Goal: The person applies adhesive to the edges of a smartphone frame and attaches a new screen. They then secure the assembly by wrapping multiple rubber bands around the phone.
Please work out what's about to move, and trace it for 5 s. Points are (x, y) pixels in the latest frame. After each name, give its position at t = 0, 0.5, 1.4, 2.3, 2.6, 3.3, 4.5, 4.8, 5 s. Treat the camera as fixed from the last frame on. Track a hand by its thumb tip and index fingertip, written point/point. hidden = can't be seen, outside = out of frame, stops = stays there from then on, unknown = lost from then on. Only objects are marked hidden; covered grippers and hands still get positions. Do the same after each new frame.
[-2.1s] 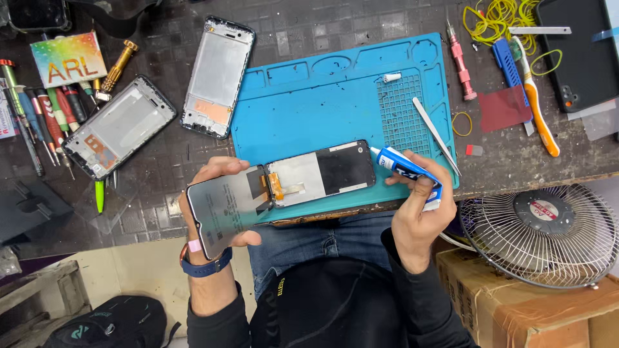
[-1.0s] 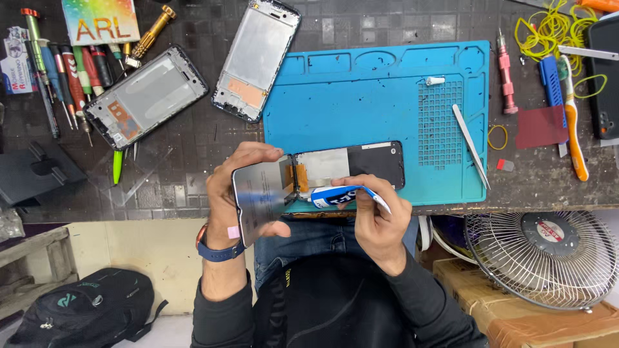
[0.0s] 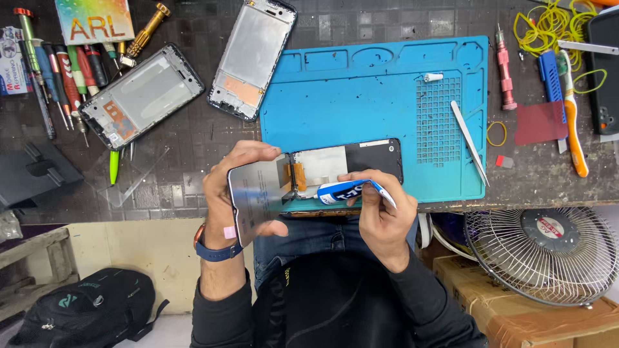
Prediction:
blue and white T-7000 glue tube: (351, 189) (362, 189) (375, 186) (395, 183) (400, 183) (408, 182) (424, 181) (431, 181) (436, 181)
black ORG-LCD replacement screen: (257, 197) (256, 197) (254, 196) (250, 193) (249, 193) stops
left hand: (290, 236)/(262, 153) (290, 236)/(263, 153) (286, 233)/(261, 152) (282, 231)/(252, 147) (282, 228)/(256, 146) (281, 229)/(252, 147) stops
right hand: (366, 180)/(357, 173) (376, 178)/(370, 171) (392, 178)/(385, 170) (412, 174)/(406, 167) (418, 173)/(412, 166) (428, 172)/(419, 165) (447, 172)/(437, 167) (453, 172)/(442, 166) (459, 172)/(447, 166)

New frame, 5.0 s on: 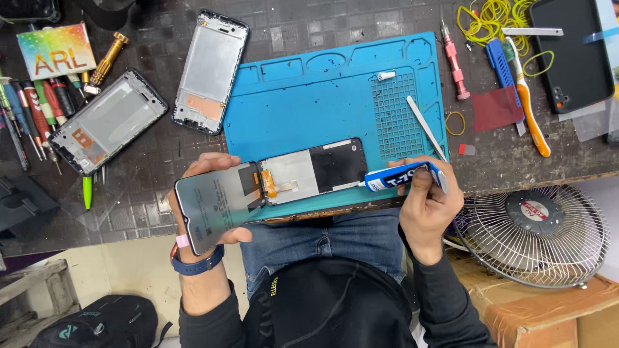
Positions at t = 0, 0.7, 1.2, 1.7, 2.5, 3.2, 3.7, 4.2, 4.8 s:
blue and white T-7000 glue tube: (401, 176) (411, 173) (414, 173) (417, 171) (420, 168) (434, 172) (400, 210) (399, 173) (399, 147)
black ORG-LCD replacement screen: (214, 206) (212, 204) (212, 204) (213, 204) (214, 205) (213, 206) (217, 207) (233, 227) (239, 218)
smartphone body with black and silver interior: (311, 171) (311, 171) (311, 171) (311, 171) (311, 171) (311, 171) (311, 171) (302, 159) (290, 143)
left hand: (251, 239)/(215, 161) (250, 238)/(214, 161) (249, 238)/(211, 162) (250, 238)/(210, 161) (251, 240)/(212, 160) (251, 242)/(214, 163) (255, 240)/(222, 164) (248, 206)/(235, 187) (250, 205)/(239, 200)
right hand: (420, 165)/(411, 161) (432, 165)/(423, 162) (436, 163)/(427, 160) (440, 163)/(430, 158) (440, 159)/(432, 155) (457, 162)/(440, 160) (417, 194)/(403, 192) (420, 156)/(404, 156) (423, 127)/(398, 131)

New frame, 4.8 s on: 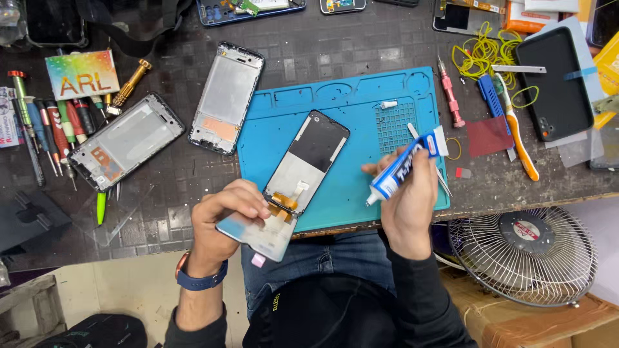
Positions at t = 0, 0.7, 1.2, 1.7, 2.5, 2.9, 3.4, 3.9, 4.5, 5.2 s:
blue and white T-7000 glue tube: (404, 168) (367, 244) (318, 223) (308, 210) (308, 207) (312, 207) (316, 207) (322, 209) (326, 210) (332, 211)
black ORG-LCD replacement screen: (257, 232) (297, 146) (317, 122) (312, 117) (312, 115) (312, 115) (311, 116) (310, 119) (305, 120) (304, 120)
smartphone body with black and silver interior: (307, 162) (316, 171) stops
left hand: (267, 220)/(257, 215) (286, 151)/(284, 135) (303, 128)/(301, 112) (297, 121)/(295, 106) (297, 122)/(294, 106) (297, 123)/(294, 106) (296, 123)/(293, 106) (297, 125)/(293, 109) (293, 126)/(288, 110) (291, 126)/(286, 111)
right hand: (426, 150)/(404, 153) (376, 244)/(371, 225) (322, 221)/(319, 210) (316, 212)/(310, 199) (321, 211)/(309, 197) (325, 206)/(312, 195) (331, 207)/(316, 197) (341, 211)/(323, 199) (346, 209)/(328, 199) (350, 208)/(335, 199)

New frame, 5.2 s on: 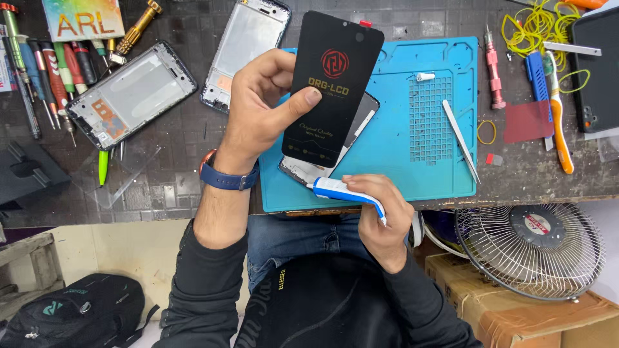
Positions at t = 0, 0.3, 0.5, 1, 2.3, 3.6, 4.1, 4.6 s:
blue and white T-7000 glue tube: (349, 194) (354, 196) (355, 196) (359, 196) (366, 196) (468, 113) stops
black ORG-LCD replacement screen: (331, 89) (330, 88) (331, 87) (331, 87) (331, 87) (346, 115) (348, 118) (343, 115)
left hand: (316, 94)/(311, 76) (316, 94)/(311, 74) (317, 94)/(312, 74) (317, 94)/(312, 73) (317, 93)/(312, 73) (334, 113)/(342, 82) (314, 125)/(312, 94) (297, 166)/(307, 153)
right hand: (367, 192)/(353, 182) (368, 189)/(358, 184) (369, 189)/(360, 184) (371, 186)/(364, 184) (380, 187)/(370, 186) (405, 119)/(417, 86) (394, 90)/(402, 61) (388, 75)/(385, 57)

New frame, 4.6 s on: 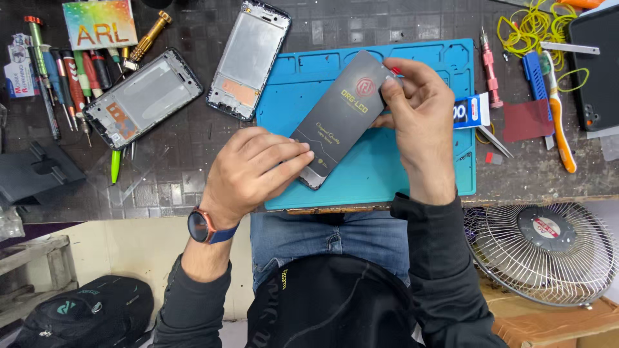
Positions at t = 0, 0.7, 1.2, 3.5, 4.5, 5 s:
black ORG-LCD replacement screen: (343, 116) (340, 118) (340, 121) (345, 129) (334, 128) (332, 127)
left hand: (300, 165)/(308, 152) (299, 163)/(307, 161) (302, 159)/(301, 166) (350, 157)/(322, 96) (345, 156)/(310, 96) (345, 156)/(310, 96)
right hand: (386, 77)/(383, 61) (379, 85)/(381, 67) (378, 91)/(381, 71) unknown

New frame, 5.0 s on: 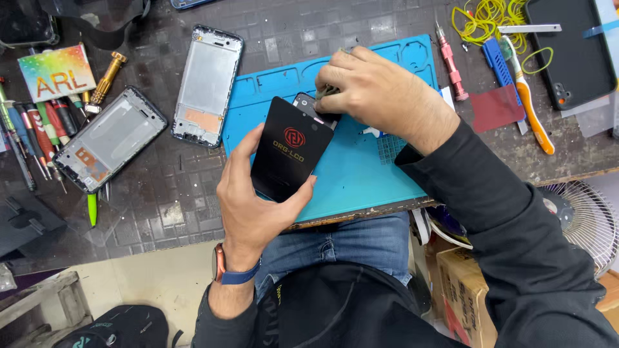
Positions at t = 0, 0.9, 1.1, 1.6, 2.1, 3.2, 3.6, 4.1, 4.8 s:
smartphone body with black and silver interior: (313, 110) (313, 110) (313, 110) (313, 110) (313, 110) (291, 157) (291, 157) (295, 155) (296, 155)
pale green cloth: (329, 92) (392, 28) (408, 12) stops
left hand: (309, 176)/(261, 125) (309, 176)/(262, 125) (309, 176)/(265, 124) (277, 187)/(238, 153) (292, 211)/(239, 188) (295, 212)/(249, 191) (295, 211)/(249, 191) (298, 208)/(251, 190) (274, 166)/(263, 147)

